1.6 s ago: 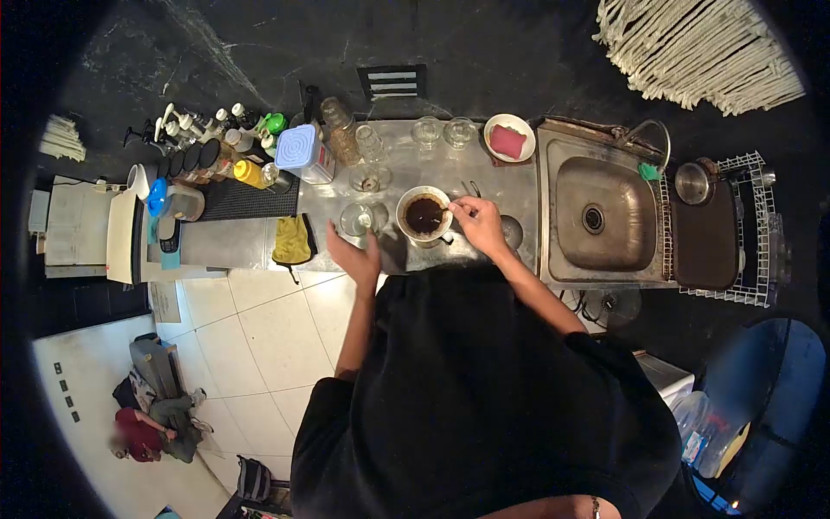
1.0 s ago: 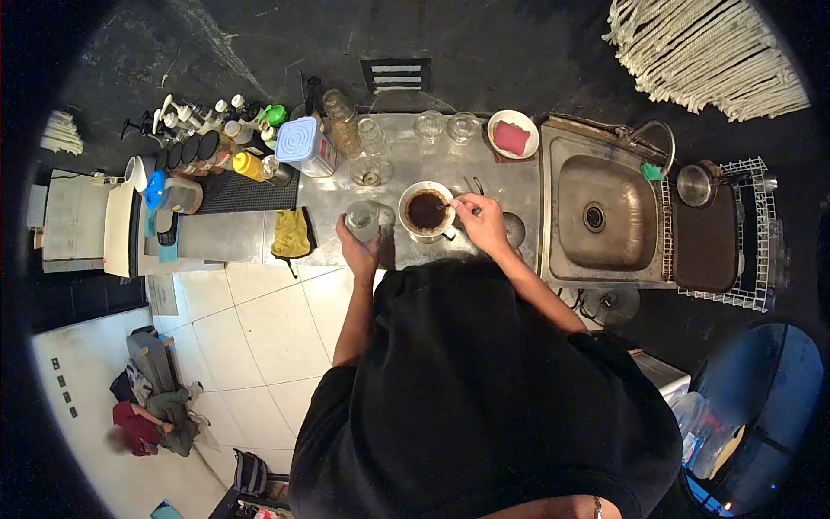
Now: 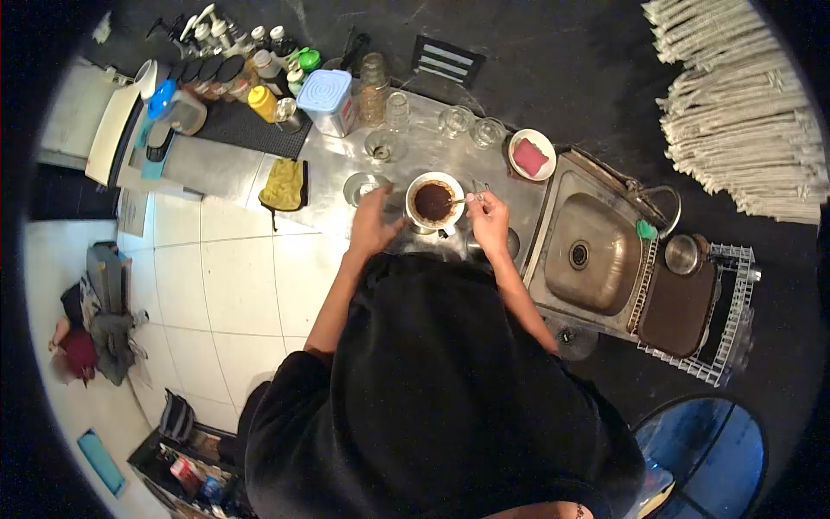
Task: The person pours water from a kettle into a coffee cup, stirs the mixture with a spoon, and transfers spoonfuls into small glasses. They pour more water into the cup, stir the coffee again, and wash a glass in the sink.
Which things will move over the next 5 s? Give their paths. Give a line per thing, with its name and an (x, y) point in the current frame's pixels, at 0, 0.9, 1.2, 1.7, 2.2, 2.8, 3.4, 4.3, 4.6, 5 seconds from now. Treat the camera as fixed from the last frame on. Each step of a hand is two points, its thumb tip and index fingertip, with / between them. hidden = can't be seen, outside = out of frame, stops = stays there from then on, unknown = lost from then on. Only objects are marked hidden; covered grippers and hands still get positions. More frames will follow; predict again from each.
left hand: (400, 217)/(383, 180) (414, 220)/(415, 192) (414, 219)/(416, 190) (415, 219)/(416, 191) (416, 220)/(414, 191) (416, 220)/(413, 194) stops
right hand: (469, 194)/(469, 205) (460, 197)/(463, 197) (458, 199)/(461, 198) (455, 204)/(459, 206) (457, 208)/(459, 209) (463, 205)/(465, 204) (471, 193)/(469, 202) (472, 195)/(469, 204) (468, 196)/(471, 208) (465, 201)/(466, 208)

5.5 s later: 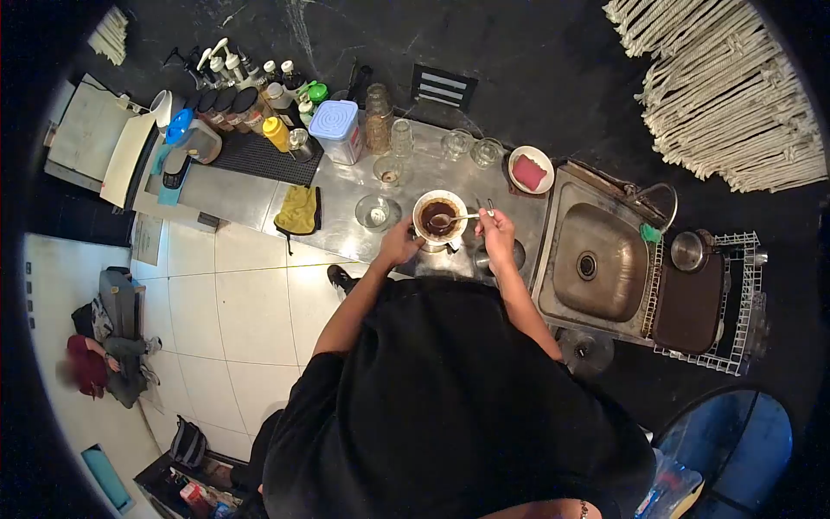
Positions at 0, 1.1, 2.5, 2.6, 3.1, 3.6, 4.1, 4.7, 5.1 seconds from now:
small clear glass: (455, 144) (455, 144) (450, 148) (446, 153) (447, 160) (452, 160) stops
right hand: (480, 209)/(476, 219) (491, 169)/(501, 161) (445, 163)/(452, 133) (442, 171)/(445, 140) (440, 184)/(444, 149) (446, 182)/(453, 143) (468, 180)/(475, 146) (463, 215)/(475, 221) (471, 208)/(480, 221)

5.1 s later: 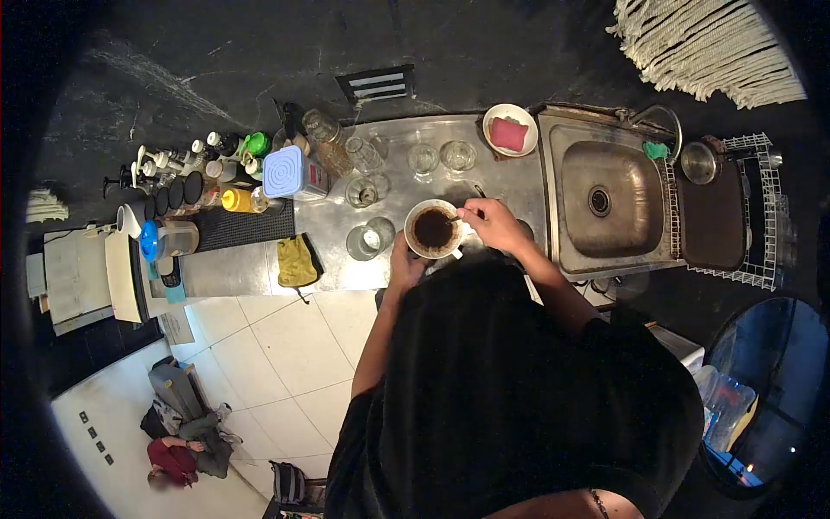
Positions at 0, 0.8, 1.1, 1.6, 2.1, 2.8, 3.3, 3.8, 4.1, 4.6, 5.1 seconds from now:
metal spoon: (456, 218) (456, 212) (456, 212) (456, 215) (456, 212) (461, 201) (485, 152) (482, 148) (483, 151) (490, 149) (456, 203)
right hand: (458, 212)/(472, 219) (476, 196)/(480, 214) (478, 196)/(481, 213) (478, 197)/(481, 213) (479, 194)/(482, 211) (484, 183)/(486, 200) (508, 140)/(506, 155) (498, 141)/(501, 152) (498, 152)/(501, 156) (513, 148)/(507, 160) (477, 187)/(481, 201)

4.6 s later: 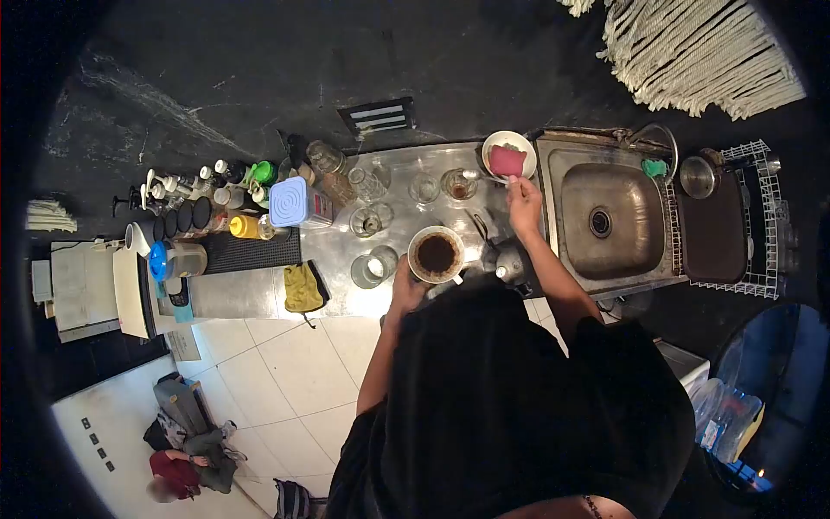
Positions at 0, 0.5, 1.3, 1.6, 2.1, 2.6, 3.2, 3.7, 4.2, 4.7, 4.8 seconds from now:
metal spoon: (489, 178) (456, 232) (451, 239) (452, 239) (454, 214) (445, 178) (468, 177) (468, 185) (466, 185) (473, 184) (477, 184)
right hand: (511, 176)/(506, 188) (476, 217)/(480, 230) (470, 221)/(474, 235) (471, 218)/(475, 234) (475, 196)/(477, 212) (456, 167)/(461, 180) (482, 170)/(478, 183) (471, 184)/(477, 188) (472, 182)/(476, 185) (484, 182)/(490, 187) (490, 182)/(495, 187)

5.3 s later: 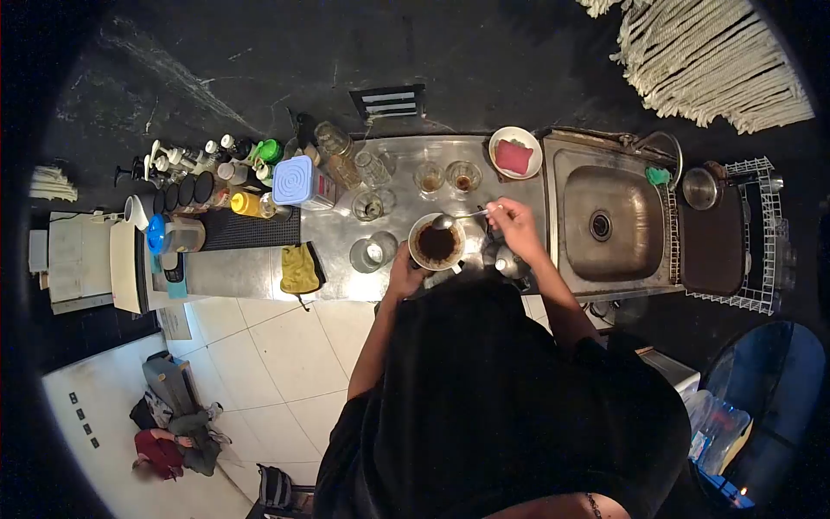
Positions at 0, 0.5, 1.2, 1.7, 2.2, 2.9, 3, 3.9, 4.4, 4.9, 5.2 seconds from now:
metal spoon: (464, 217) (454, 234) (456, 233) (457, 231) (456, 230) (454, 207) (454, 196) (452, 170) (459, 170) (457, 168) (446, 218)
right hand: (489, 206)/(488, 217) (460, 233)/(466, 232) (476, 219)/(481, 235) (478, 216)/(482, 231) (476, 214)/(482, 230) (474, 190)/(479, 206) (476, 179)/(479, 195) (465, 173)/(468, 175) (473, 175)/(475, 177) (477, 163)/(475, 176) (463, 202)/(469, 213)

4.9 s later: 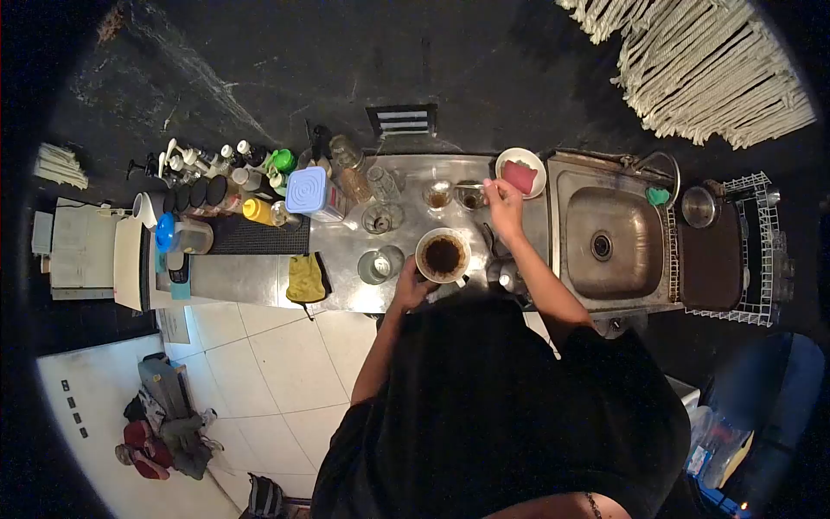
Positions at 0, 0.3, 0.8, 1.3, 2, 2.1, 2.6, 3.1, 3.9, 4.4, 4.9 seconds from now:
metal spoon: (466, 186) (454, 232) (457, 244) (457, 246) (467, 203) (465, 194) (459, 188) (485, 215) (460, 252) (448, 254) (444, 260)
right hand: (484, 181)/(482, 194) (471, 218)/(476, 228) (470, 229)/(476, 239) (471, 229)/(476, 241) (485, 187)/(485, 202) (484, 179)/(484, 193) (472, 188)/(475, 191) (512, 205)/(508, 219) (466, 251)/(474, 257) (453, 252)/(459, 250) (446, 261)/(449, 257)

